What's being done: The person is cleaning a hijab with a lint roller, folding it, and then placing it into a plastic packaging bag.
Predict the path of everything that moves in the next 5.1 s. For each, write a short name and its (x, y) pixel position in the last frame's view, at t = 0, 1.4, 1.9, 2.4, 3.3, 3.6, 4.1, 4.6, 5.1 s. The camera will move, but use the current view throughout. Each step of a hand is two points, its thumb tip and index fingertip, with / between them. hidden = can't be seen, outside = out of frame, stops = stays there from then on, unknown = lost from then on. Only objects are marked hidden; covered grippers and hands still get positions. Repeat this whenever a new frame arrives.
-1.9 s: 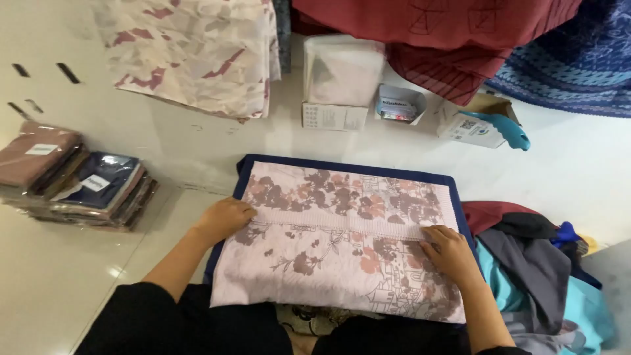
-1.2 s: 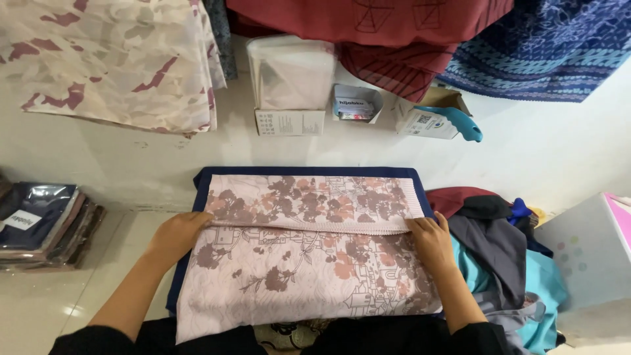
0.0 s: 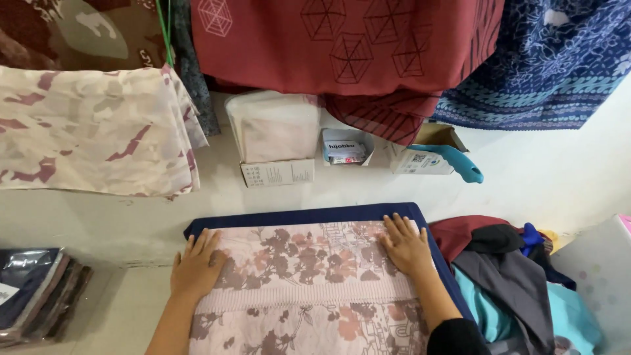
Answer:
pink floral hijab: (308, 299) (317, 303) stops
blue lint roller: (450, 158) (450, 158) (450, 158) (450, 158) (438, 148) (503, 143) (231, 296) (413, 274) (429, 273)
left hand: (226, 253)/(218, 235) outside outside outside outside/(146, 344) (153, 351)/(152, 336) (198, 319)/(205, 293) (206, 323)/(205, 293) (228, 299)/(225, 272)
right hand: (381, 236)/(386, 219) outside outside/(462, 354) outside/(466, 354) (454, 156)/(459, 137) (514, 190)/(532, 167) (271, 286)/(245, 278) (460, 278)/(432, 259) (450, 313)/(447, 275)

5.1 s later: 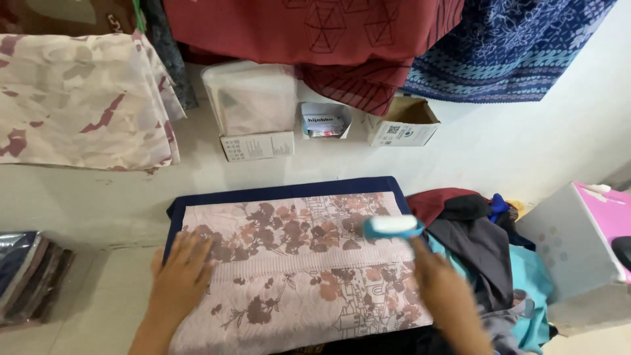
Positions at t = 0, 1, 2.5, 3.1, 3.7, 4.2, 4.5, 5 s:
blue lint roller: (399, 233) (373, 268) (389, 192) (407, 235) (398, 214) (386, 250) (330, 203) (353, 265)
left hand: (212, 265)/(208, 240) (235, 258)/(225, 235) (233, 257)/(223, 236) (234, 260)/(223, 239) (234, 259)/(224, 238) (235, 254)/(224, 233) stops
right hand: (417, 267)/(415, 234) (379, 304)/(387, 275) (395, 213)/(402, 195) (414, 264)/(423, 239) (404, 241)/(413, 218) (395, 286)/(402, 257) (332, 221)/(340, 205) (359, 303)/(365, 274)

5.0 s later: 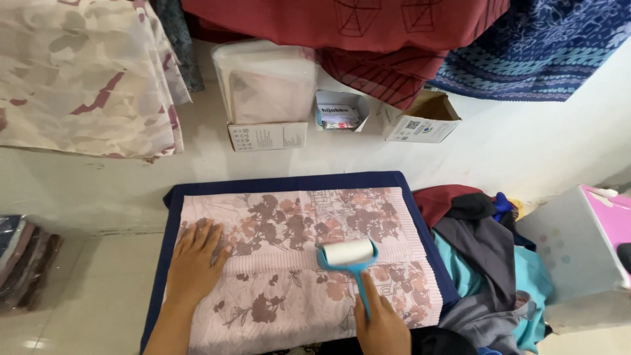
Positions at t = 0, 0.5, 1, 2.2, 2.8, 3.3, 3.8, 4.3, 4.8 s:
blue lint roller: (352, 264) (325, 191) (354, 270) (305, 243) (311, 251) (256, 226) (261, 244) (220, 249) (197, 221)
left hand: (228, 249)/(217, 226) (227, 250)/(216, 226) (228, 247)/(217, 223) (225, 247)/(214, 224) (226, 249)/(215, 224) (196, 256)/(179, 231) (186, 257)/(173, 234) (181, 258)/(172, 236) (176, 262)/(167, 237)
right hand: (359, 305)/(366, 275) (331, 214)/(336, 195) (363, 312)/(370, 281) (315, 273)/(320, 246) (323, 287)/(326, 260) (265, 252)/(269, 228) (276, 278)/(276, 250) (238, 274)/(235, 245) (212, 246)/(210, 222)

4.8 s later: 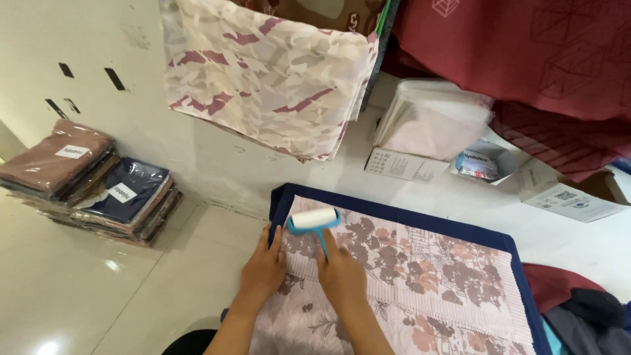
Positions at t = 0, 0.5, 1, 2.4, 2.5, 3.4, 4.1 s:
pink floral hijab: (394, 296) (394, 296) (394, 296) (389, 299) (388, 297) (391, 321) (390, 292)
blue lint roller: (315, 225) (314, 220) (402, 283) (523, 245) (522, 243) (538, 277) (569, 252)
left hand: (281, 253)/(279, 228) (276, 253)/(279, 230) (277, 258)/(279, 234) (293, 222)/(292, 214) (287, 224)/(290, 211) (276, 244)/(288, 232) (295, 194)/(295, 181)
right hand: (321, 252)/(326, 230) (322, 245)/(322, 224) (436, 316)/(423, 284) (510, 283)/(516, 266) (508, 286)/(516, 268) (526, 315)/(527, 309) (541, 267)/(548, 268)

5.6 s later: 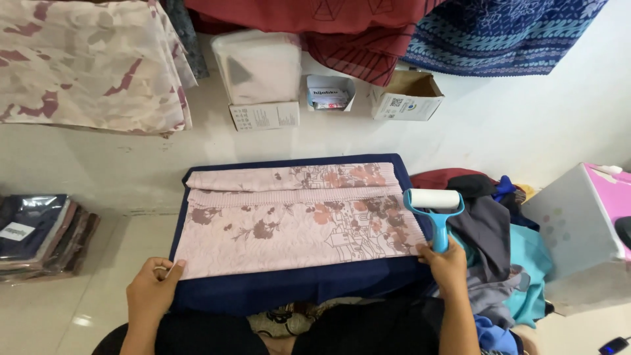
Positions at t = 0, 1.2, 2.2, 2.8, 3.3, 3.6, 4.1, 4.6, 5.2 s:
blue lint roller: (435, 211) (323, 239) (275, 258) (309, 208) (338, 273) (317, 230) (357, 238) (378, 249) (360, 205)
left hand: (180, 265)/(172, 273) (184, 276)/(184, 254) (185, 275)/(182, 261) (237, 223)/(234, 202) (243, 225)/(235, 205) stops
right hand: (421, 248)/(427, 246) (338, 239)/(333, 227) (287, 273)/(288, 252) (312, 229)/(315, 211) (351, 303)/(351, 277) (322, 254)/(326, 230) (370, 267)/(372, 241) (386, 278)/(392, 254) (366, 224)/(372, 207)

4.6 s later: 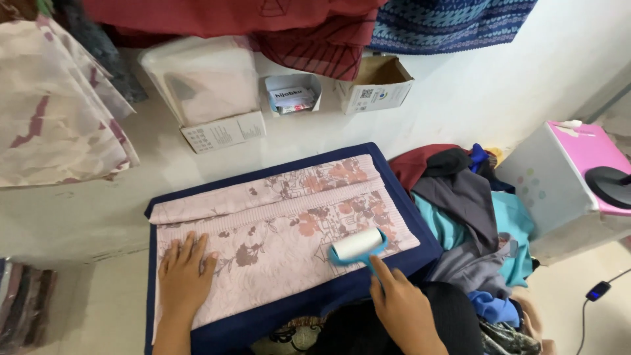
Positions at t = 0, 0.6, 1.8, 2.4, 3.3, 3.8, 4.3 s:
pink floral hijab: (278, 235) (278, 235) (278, 235) (278, 235) (278, 235) (278, 235) (270, 252)
blue lint roller: (361, 251) (337, 208) (420, 266) (394, 217) outside (390, 89) (390, 89)
right hand: (375, 283)/(376, 257) (344, 229)/(347, 210) (435, 300)/(436, 270) (405, 244)/(406, 221) (455, 46)/(445, 31) (418, 140)/(411, 135) (401, 272)/(391, 258)

